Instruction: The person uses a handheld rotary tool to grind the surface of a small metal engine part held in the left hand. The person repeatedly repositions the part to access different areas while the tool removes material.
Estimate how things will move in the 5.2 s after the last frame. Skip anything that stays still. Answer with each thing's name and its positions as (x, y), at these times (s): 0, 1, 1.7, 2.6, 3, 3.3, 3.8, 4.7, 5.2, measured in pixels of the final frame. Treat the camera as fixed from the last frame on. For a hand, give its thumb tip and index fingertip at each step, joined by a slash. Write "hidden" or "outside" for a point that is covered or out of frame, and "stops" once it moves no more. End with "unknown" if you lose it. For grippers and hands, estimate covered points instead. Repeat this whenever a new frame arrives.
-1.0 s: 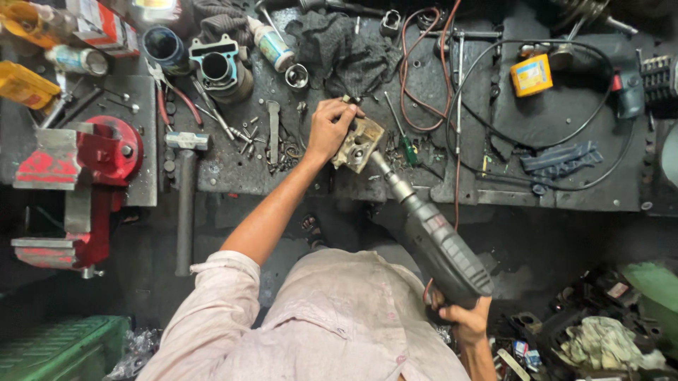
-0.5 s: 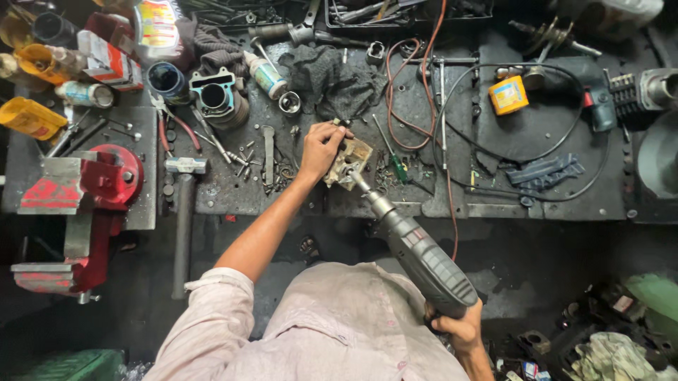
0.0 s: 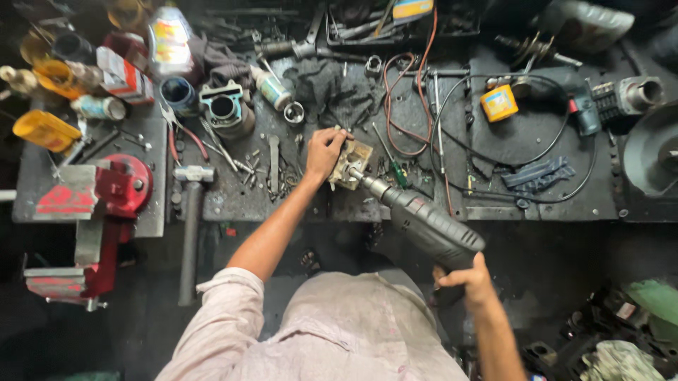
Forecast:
small metal cylinder head: (351, 163) (355, 162) (345, 159) (346, 161) (351, 165) (354, 171) (349, 178) (370, 179) (361, 180)
gray corded electric drill: (434, 229) (440, 219) (434, 217) (439, 207) (444, 229) (450, 221) (452, 196) (416, 196) (395, 181)
left hand: (344, 133)/(348, 137) (347, 132)/(353, 134) (342, 128)/(346, 131) (336, 131)/(340, 134) (332, 145)/(338, 147) (343, 145)/(345, 146) (346, 145)/(349, 151) (353, 179)/(347, 156) (332, 216)/(328, 205)
right hand: (449, 282)/(440, 258) (463, 259)/(450, 243) (450, 258)/(438, 241) (456, 225)/(444, 212) (462, 281)/(454, 264) (476, 270)/(464, 243) (503, 240)/(473, 214) (430, 233)/(439, 196) (410, 214)/(418, 179)

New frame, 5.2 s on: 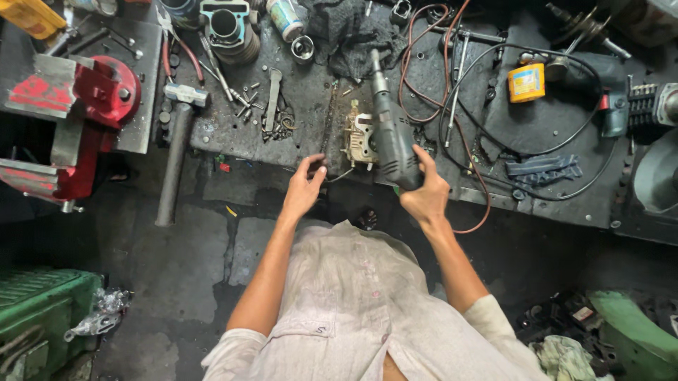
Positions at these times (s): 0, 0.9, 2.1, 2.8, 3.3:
small metal cylinder head: (361, 137) (361, 125) (343, 110) stops
gray corded electric drill: (394, 143) (433, 209) (458, 191) (488, 91) (490, 90)
left hand: (324, 169)/(322, 156) (349, 122)/(336, 100) (317, 110)/(311, 97) (273, 182)/(267, 175) (297, 204)/(295, 191)
right hand: (402, 182)/(419, 146) (444, 268)/(455, 210) (453, 247)/(481, 210) (483, 143)/(497, 98) (449, 150)/(457, 130)

